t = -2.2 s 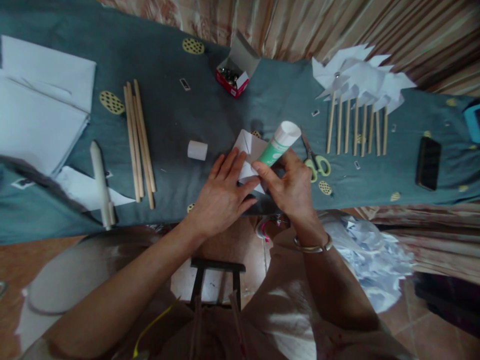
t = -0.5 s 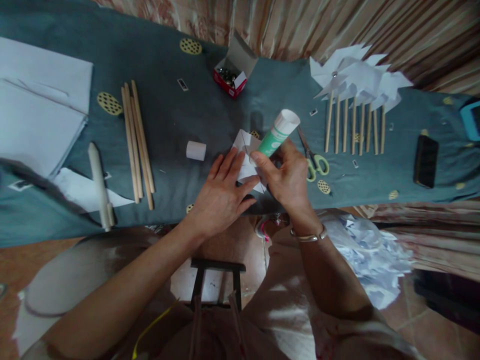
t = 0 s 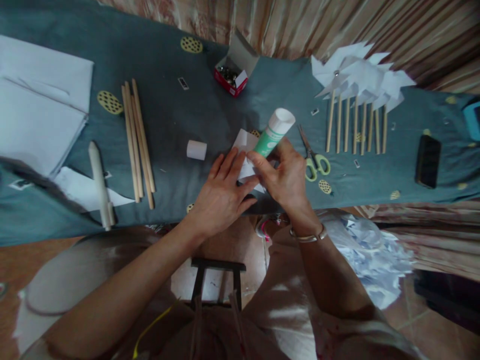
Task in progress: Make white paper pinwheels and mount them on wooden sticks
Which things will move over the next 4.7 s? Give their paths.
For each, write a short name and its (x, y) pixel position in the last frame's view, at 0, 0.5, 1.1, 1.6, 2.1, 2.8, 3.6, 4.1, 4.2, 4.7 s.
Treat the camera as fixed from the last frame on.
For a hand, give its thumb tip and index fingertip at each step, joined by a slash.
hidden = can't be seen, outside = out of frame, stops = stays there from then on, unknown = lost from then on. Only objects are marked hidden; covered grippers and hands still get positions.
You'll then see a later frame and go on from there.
green and white glue stick: (271, 135) (269, 139) (272, 145) (278, 144) (280, 141) (273, 139) (295, 141) (278, 144) (277, 145) (269, 150)
white glue stick cap: (197, 150) (197, 150) (197, 150) (197, 150) (197, 150) (197, 150) (198, 150) (220, 161) (221, 160) (227, 161)
slit white pinwheel paper: (247, 162) (246, 163) (247, 162) (249, 162) (251, 160) (251, 158) (274, 164) stops
left hand: (251, 198)/(260, 179) (251, 198)/(259, 180) (250, 198)/(258, 182) (250, 199)/(262, 179) (249, 198)/(261, 179) (249, 197)/(259, 179) (196, 161)/(205, 141) (224, 169)/(223, 152) (226, 169)/(224, 152) (228, 170)/(226, 151)
right hand: (249, 153)/(257, 152) (246, 156)/(256, 158) (249, 162)/(260, 162) (255, 162)/(265, 162) (257, 156)/(268, 160) (251, 154)/(261, 157) (286, 136)/(277, 140) (277, 143)/(269, 147) (276, 144)/(267, 148) (266, 150)/(259, 154)

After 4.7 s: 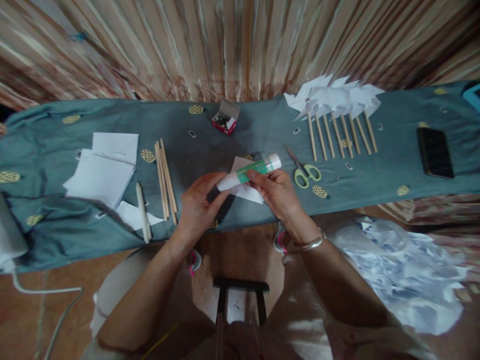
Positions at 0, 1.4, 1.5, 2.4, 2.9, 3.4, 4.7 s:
green and white glue stick: (255, 170) (211, 165) stops
white glue stick cap: (226, 183) (193, 176) stops
left hand: (228, 189)/(226, 175) (240, 197)/(239, 185) (248, 201)/(250, 193) (251, 209)/(253, 206) (251, 210)/(258, 206) (252, 208)/(256, 203) (251, 206)/(254, 204)
right hand: (248, 172)/(247, 174) (272, 186)/(257, 180) (272, 186)/(257, 180) (259, 204)/(258, 202) (257, 200)/(257, 201) (257, 199)/(257, 197) (264, 196)/(251, 194)

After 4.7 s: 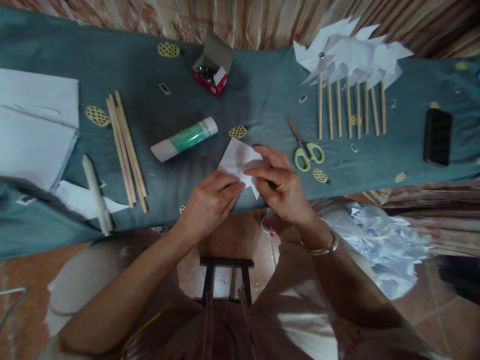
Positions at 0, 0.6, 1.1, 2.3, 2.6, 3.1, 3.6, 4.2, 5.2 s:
slit white pinwheel paper: (241, 167) (240, 166) (239, 164) (230, 166) (230, 166) (228, 166) (234, 171) stops
left hand: (241, 192)/(245, 188) (241, 192)/(246, 188) (241, 191)/(243, 189) (211, 179)/(223, 169) (229, 193)/(232, 177) (229, 189)/(234, 189) (228, 200)/(236, 197) (231, 199)/(238, 198) (234, 198)/(239, 199)
right hand: (257, 179)/(241, 176) (254, 183)/(236, 178) (258, 186)/(239, 174) (261, 175)/(246, 168) (258, 176)/(243, 168) (257, 178)/(243, 172) (243, 190)/(242, 190) (242, 187)/(242, 188) (243, 187)/(237, 183)

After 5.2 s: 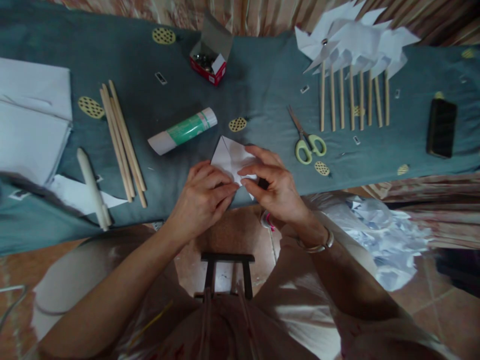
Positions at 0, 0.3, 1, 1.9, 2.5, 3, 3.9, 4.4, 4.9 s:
slit white pinwheel paper: (233, 164) (234, 165) (232, 161) (232, 164) (233, 162) (241, 170) stops
left hand: (235, 192)/(240, 193) (234, 191)/(239, 193) (235, 192)/(239, 193) (217, 178)/(228, 180) (236, 191)/(240, 189) (233, 199)/(238, 194) (235, 202)/(243, 194) stops
right hand: (244, 181)/(237, 177) (243, 180)/(237, 177) (243, 186)/(227, 179) (260, 172)/(246, 159) (254, 188)/(246, 176) (252, 194)/(246, 187) (248, 183)/(246, 187) (248, 181)/(246, 185) (246, 181)/(245, 183)

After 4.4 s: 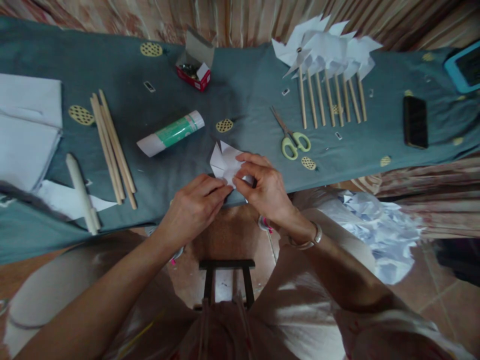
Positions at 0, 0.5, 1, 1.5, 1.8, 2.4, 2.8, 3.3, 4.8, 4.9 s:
left hand: (225, 197)/(232, 190) (225, 197)/(235, 190) (226, 195)/(233, 191) (226, 195)/(232, 191) (226, 195)/(232, 191) (227, 195)/(232, 190) (226, 195)/(232, 190) (227, 195)/(232, 190) (218, 190)/(225, 185) (212, 184)/(219, 180)
right hand: (237, 179)/(236, 183) (236, 179)/(235, 181) (236, 178)/(235, 182) (236, 177)/(235, 181) (236, 176)/(235, 181) (236, 177)/(234, 180) (235, 178)/(231, 176) (234, 177)/(230, 174) (252, 168)/(238, 152) (252, 166)/(239, 152)

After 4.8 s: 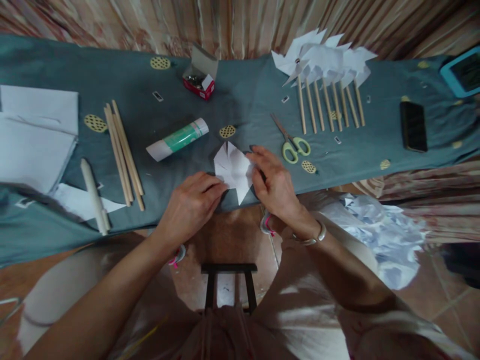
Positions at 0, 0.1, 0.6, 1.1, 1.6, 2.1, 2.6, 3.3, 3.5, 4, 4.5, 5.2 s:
slit white pinwheel paper: (235, 171) (233, 170) (228, 172) stops
left hand: (222, 193)/(228, 187) (216, 187)/(223, 183) (219, 187)/(225, 179) (228, 196)/(231, 194) (226, 199)/(229, 198) stops
right hand: (254, 171)/(241, 156) (254, 170)/(242, 156) (252, 175)/(241, 167) (254, 176)/(241, 169) (242, 191)/(236, 192) (236, 185)/(231, 188) (236, 183)/(232, 186) (235, 180)/(232, 185) (234, 180)/(231, 185) (234, 180)/(230, 183) (234, 180)/(229, 182) (232, 190)/(223, 188)

